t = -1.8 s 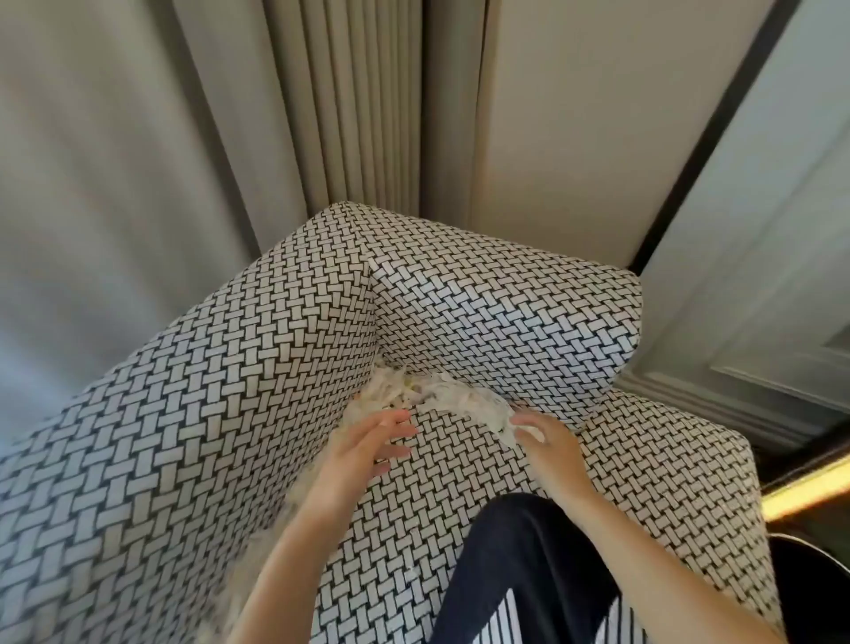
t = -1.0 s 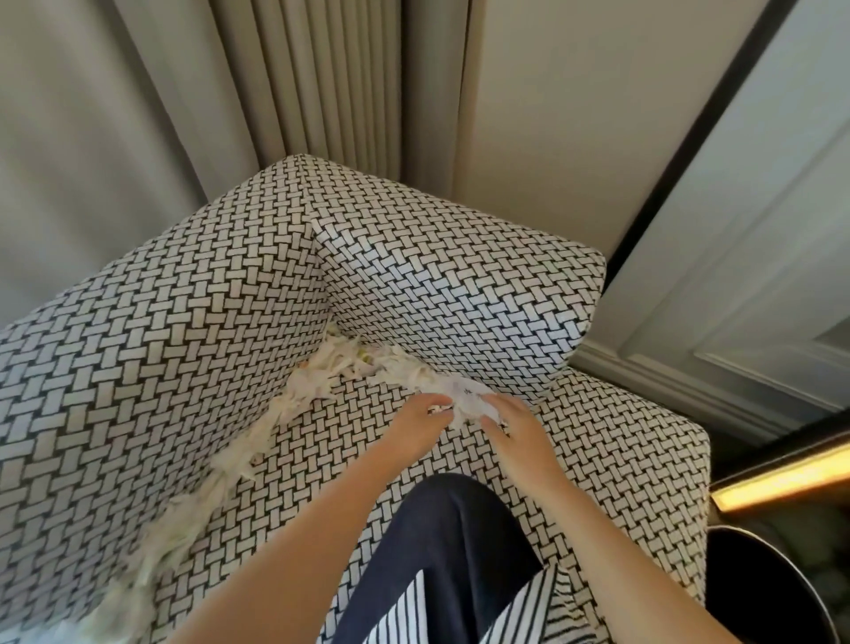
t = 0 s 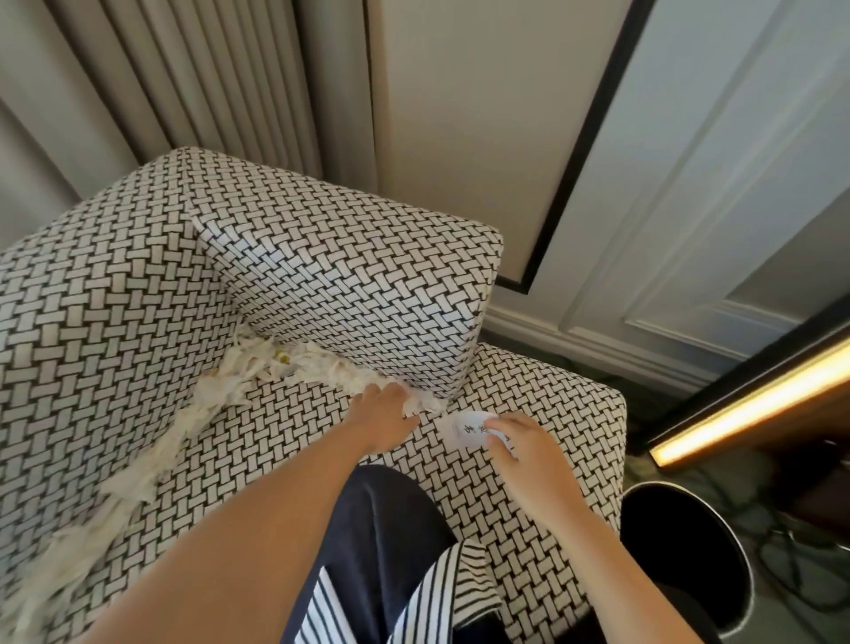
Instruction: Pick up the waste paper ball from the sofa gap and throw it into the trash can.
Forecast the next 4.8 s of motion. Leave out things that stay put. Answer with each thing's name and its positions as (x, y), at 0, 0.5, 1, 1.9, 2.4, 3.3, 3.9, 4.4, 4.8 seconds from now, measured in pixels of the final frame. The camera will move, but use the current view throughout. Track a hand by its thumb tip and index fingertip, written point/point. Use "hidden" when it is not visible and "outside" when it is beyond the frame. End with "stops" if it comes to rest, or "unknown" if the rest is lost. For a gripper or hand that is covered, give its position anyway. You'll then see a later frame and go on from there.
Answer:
small white printed paper packet: (470, 429) (492, 452) (580, 499) (708, 583) (701, 591) hidden hidden hidden hidden
small bent white paper strip: hidden hidden hidden (714, 550) (738, 538) hidden hidden hidden hidden
crumpled white tissue wad: (422, 402) (422, 402) (422, 402) (422, 402) (422, 402) (422, 402) (406, 398) stops
left hand: (419, 415)/(406, 391) (423, 422)/(403, 403) (510, 446)/(499, 448) (703, 570)/(700, 546) (644, 502)/(645, 480) (374, 401)/(375, 390) (397, 403)/(391, 379) (402, 407)/(396, 378) (399, 398)/(393, 381)
right hand: (488, 428)/(481, 412) (511, 451)/(501, 434) (611, 511)/(599, 494) (695, 536)/(683, 528) (776, 546)/(757, 554) (419, 425)/(425, 389) (405, 432)/(423, 395) (402, 439)/(414, 392) (399, 432)/(421, 393)

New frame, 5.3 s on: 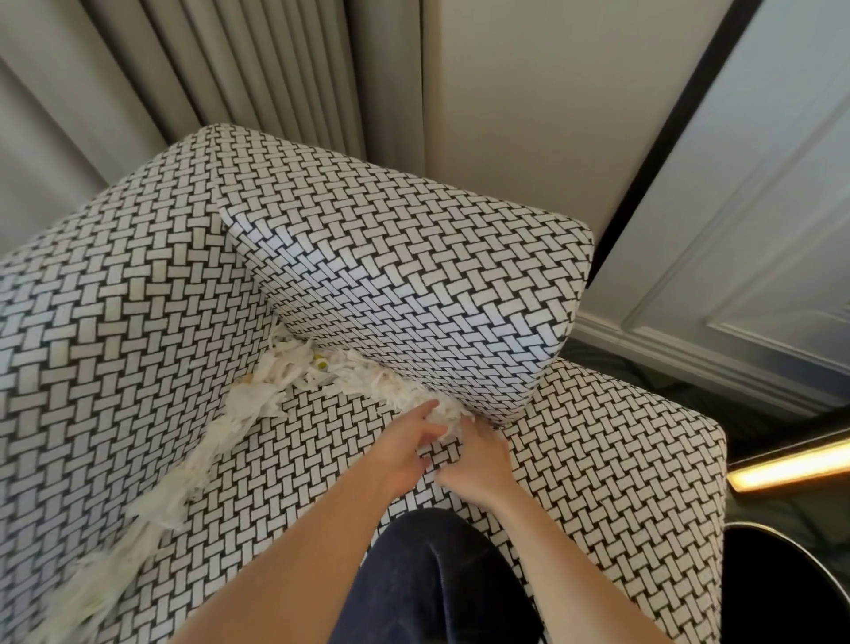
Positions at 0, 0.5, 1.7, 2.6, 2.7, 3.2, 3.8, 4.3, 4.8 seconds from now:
crumpled white tissue wad: (448, 414) (445, 412) (435, 420) (538, 431) (547, 449) (622, 536) (820, 595) (761, 608) (708, 620)
small white tissue piece: hidden hidden hidden hidden hidden (579, 521) (677, 554) (739, 581) outside
left hand: (450, 439)/(445, 401) (445, 435)/(435, 405) (430, 434)/(432, 410) (512, 450)/(498, 421) (530, 457)/(517, 419) (582, 493)/(589, 468) (666, 530)/(689, 512) (716, 566)/(741, 546) (820, 596)/(822, 572)
right hand: (439, 471)/(455, 405) (442, 482)/(450, 410) (432, 441)/(423, 442) (587, 478)/(579, 470) (608, 497)/(599, 490) (708, 627)/(712, 616) outside (763, 616)/(768, 543) outside

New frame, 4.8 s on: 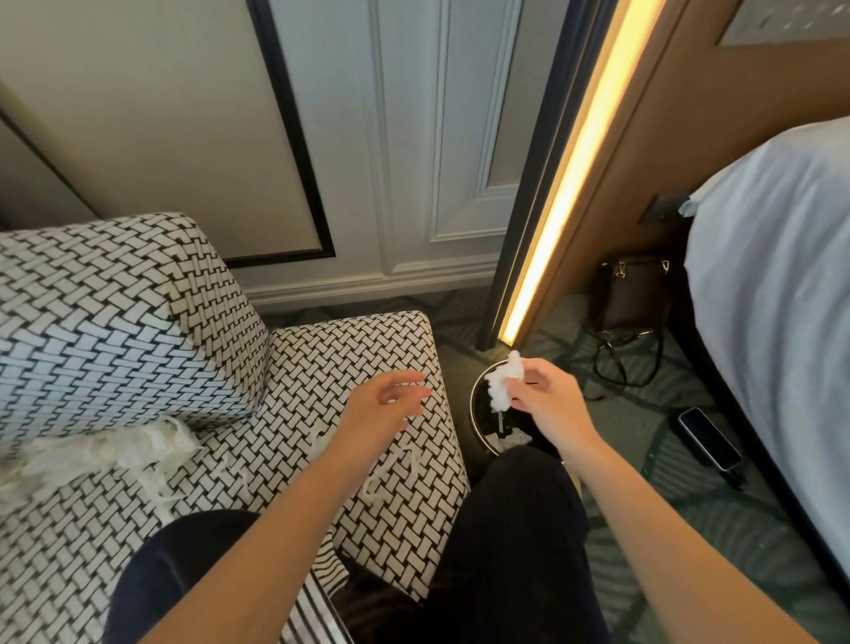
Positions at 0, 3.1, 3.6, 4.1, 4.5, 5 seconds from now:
small white tissue piece: (505, 381) hidden (496, 483) (542, 430) (521, 449) hidden
right hand: (505, 380)/(501, 369) (546, 278)/(543, 276) (489, 488)/(494, 489) (549, 429)/(540, 424) (570, 399)/(547, 398) (393, 441)/(403, 405)

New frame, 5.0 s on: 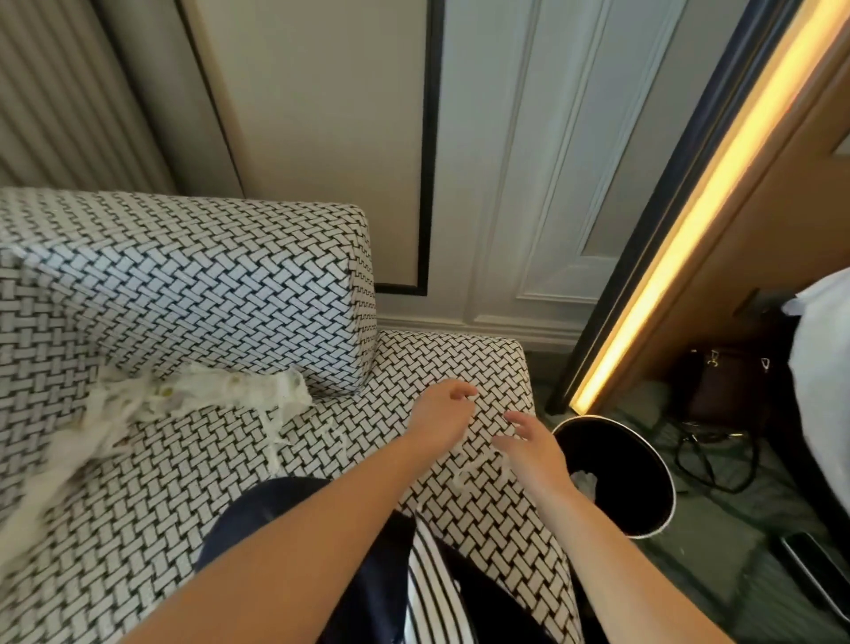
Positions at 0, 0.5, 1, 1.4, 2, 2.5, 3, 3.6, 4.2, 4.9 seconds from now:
thin white tissue scraps: (475, 467) (453, 447) (523, 448) (612, 446) (576, 479) hidden hidden hidden hidden hidden
long shredded white tissue: hidden hidden hidden hidden hidden hidden (259, 392) (259, 392) (259, 392) (289, 408)
large white tissue clump: (272, 392) (272, 392) (272, 392) (272, 392) (272, 392) (272, 392) (283, 393) (292, 400) (313, 407) (358, 425)
left hand: (470, 401)/(479, 381) (437, 450)/(448, 426) (474, 432)/(482, 408) (476, 423)/(485, 406) (479, 425)/(489, 412) (344, 385)/(358, 375) (182, 412)/(195, 402) (213, 436)/(226, 425) (267, 437)/(262, 414) (257, 435)/(271, 418)
right hand: (494, 434)/(504, 406) (454, 470)/(473, 420) (514, 440)/(510, 441) (620, 447)/(611, 451) (621, 407)/(593, 409) (407, 371)/(402, 367) (243, 414)/(250, 380) (289, 399)/(286, 386) (322, 407)/(313, 398) (383, 404)/(378, 407)

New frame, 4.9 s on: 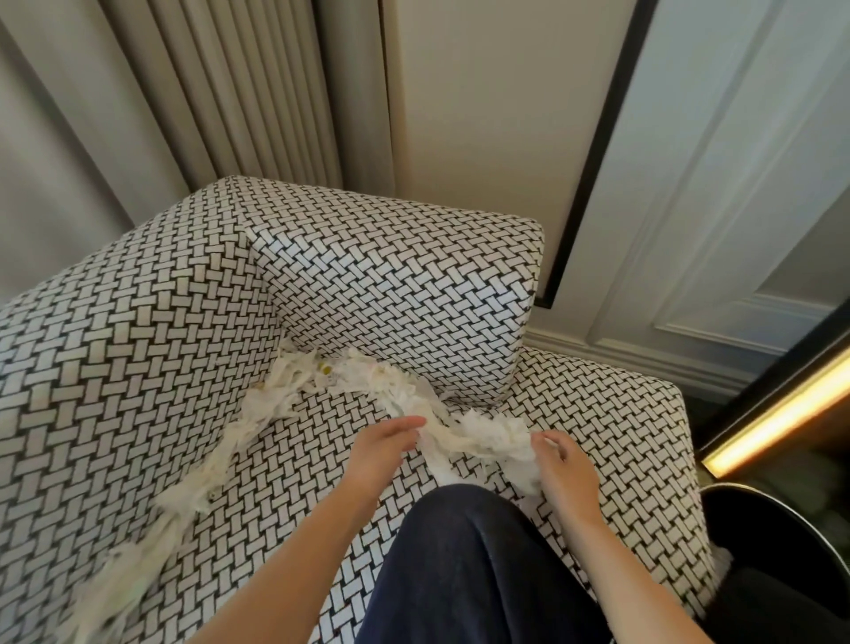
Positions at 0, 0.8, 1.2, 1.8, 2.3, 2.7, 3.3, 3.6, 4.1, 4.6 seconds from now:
long shredded white tissue: (422, 405) (426, 392) (527, 379) (767, 448) (790, 583) (737, 573) stops
large white tissue clump: (494, 441) (473, 460) (485, 457) (485, 457) (485, 457) (485, 457) (485, 457) (485, 457) (485, 457) (502, 473)
small torn white tissue wad: hidden hidden hidden hidden (542, 468) (542, 468) (542, 468) (539, 462) (563, 432) (581, 453)
left hand: (414, 435)/(428, 421) (418, 402)/(425, 375) (518, 378)/(547, 364) (827, 414)/outside outside (781, 473)/(784, 484) (578, 384)/(591, 398) (481, 399)/(488, 407) (450, 438)/(463, 422) (480, 486)/(512, 443)
right hand: (535, 431)/(528, 433) (516, 416)/(514, 412) (592, 427)/(589, 423) outside/(830, 489) outside/(835, 554) (845, 507)/(809, 498) (589, 453)/(569, 438) (523, 469)/(509, 457) (569, 443)/(559, 427) (585, 459)/(583, 446)

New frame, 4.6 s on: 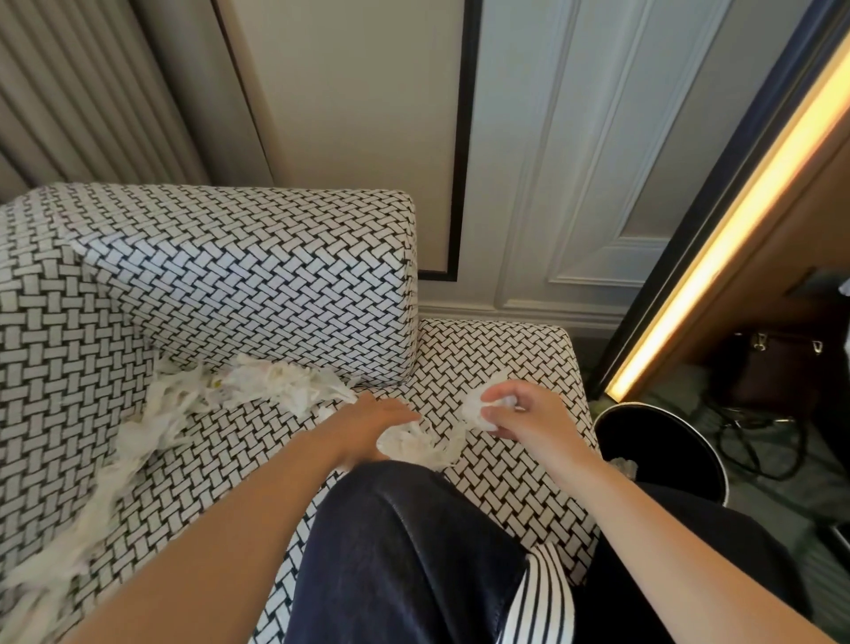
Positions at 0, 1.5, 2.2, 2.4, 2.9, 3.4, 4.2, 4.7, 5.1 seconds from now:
large white tissue clump: (414, 444) (570, 357) (650, 445) (631, 474) stops
small torn white tissue wad: (483, 406) (678, 436) (727, 466) hidden hidden hidden hidden hidden hidden
flat white tissue scrap: hidden (541, 441) (547, 509) (547, 509) (547, 509) (547, 509) (547, 509) (541, 513) (622, 441)
left hand: (397, 462)/(422, 413) (620, 357)/(614, 354) (719, 407)/(685, 392) (681, 408)/(657, 396) (670, 398)/(663, 388) (642, 377)/(643, 371) (615, 390)/(615, 390) (630, 377)/(629, 376) (633, 382)/(638, 385)
right hand: (483, 410)/(478, 399) (678, 439)/(678, 430) (716, 443)/(694, 451) (717, 439)/(704, 450) (714, 420)/(684, 419) (638, 434)/(617, 436) (550, 544)/(545, 522) (542, 542)/(531, 531) (649, 461)/(612, 455)

